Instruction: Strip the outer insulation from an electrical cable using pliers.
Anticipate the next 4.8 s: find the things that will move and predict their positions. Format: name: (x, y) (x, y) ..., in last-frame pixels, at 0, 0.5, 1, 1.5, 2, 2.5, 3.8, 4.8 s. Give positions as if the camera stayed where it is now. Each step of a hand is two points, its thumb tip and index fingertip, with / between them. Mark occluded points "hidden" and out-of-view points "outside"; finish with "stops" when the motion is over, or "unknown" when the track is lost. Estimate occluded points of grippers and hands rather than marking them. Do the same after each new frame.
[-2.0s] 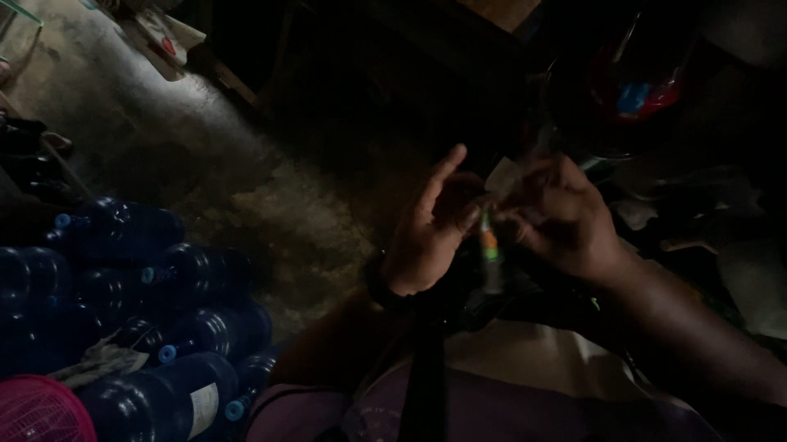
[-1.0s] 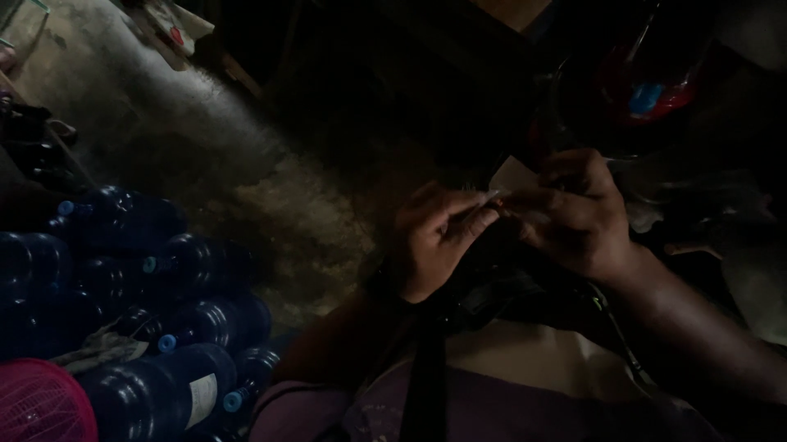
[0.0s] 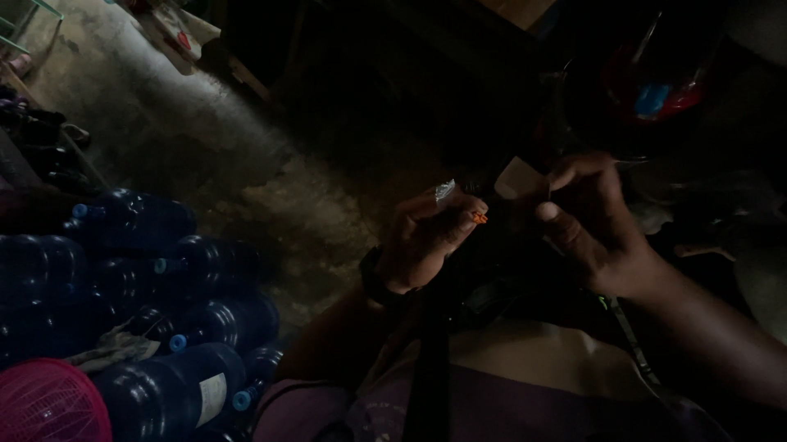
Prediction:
thin cable with orange end: (478, 217) (501, 228) hidden hidden hidden (492, 220) (503, 231) (503, 232)
left hand: (468, 215)/(481, 211) (481, 222)/(497, 213) (442, 238)/(462, 237) (496, 230)/(503, 203) (497, 226)/(499, 213) (483, 222)/(486, 207) (496, 233)/(497, 222) (494, 230)/(496, 224)
right hand: (543, 220)/(553, 184) (514, 240)/(506, 228) (535, 228)/(525, 216) (530, 232)/(538, 199) (522, 226)/(535, 201) (523, 248)/(508, 229) stops

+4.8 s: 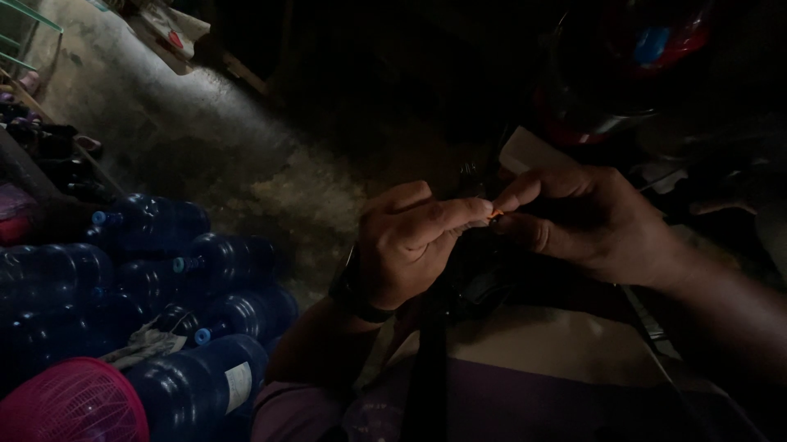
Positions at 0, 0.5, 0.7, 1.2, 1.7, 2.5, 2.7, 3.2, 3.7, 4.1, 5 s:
right hand: (520, 232)/(501, 211) (517, 220)/(499, 229) (519, 225)/(495, 227) (517, 246)/(499, 227) (509, 230)/(492, 221) (525, 238)/(493, 225) (510, 230)/(491, 217) (508, 235)/(488, 210) (504, 241)/(487, 231) (520, 233)/(512, 190) (508, 234)/(512, 205)

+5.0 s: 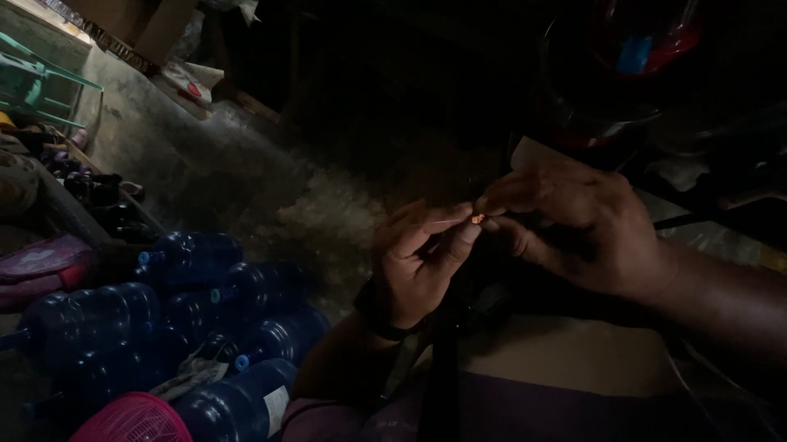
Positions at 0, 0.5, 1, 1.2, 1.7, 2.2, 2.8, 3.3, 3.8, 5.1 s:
small tube with green and orange label: hidden hidden hidden hidden hidden hidden hidden (434, 220) (467, 246) (500, 192)
thin cable with orange end: (476, 219) (482, 226) (484, 232) (485, 236) (485, 221) (495, 199) (504, 191) (506, 177) (500, 213) hidden
left hand: (475, 230)/(468, 207) (482, 233)/(469, 216) (482, 238)/(469, 225) (488, 238)/(477, 226) (479, 231)/(478, 213) (484, 204)/(484, 197) (497, 209)/(498, 201) (378, 166)/(435, 144) (410, 197)/(446, 168) (413, 179)/(398, 126)
right hand: (496, 240)/(494, 212) (510, 244)/(496, 214) (513, 251)/(504, 226) (507, 250)/(502, 229) (514, 230)/(499, 211) (527, 223)/(517, 187) (565, 174)/(533, 174) (508, 241)/(503, 214) (493, 266)/(496, 238) (517, 215)/(525, 197)

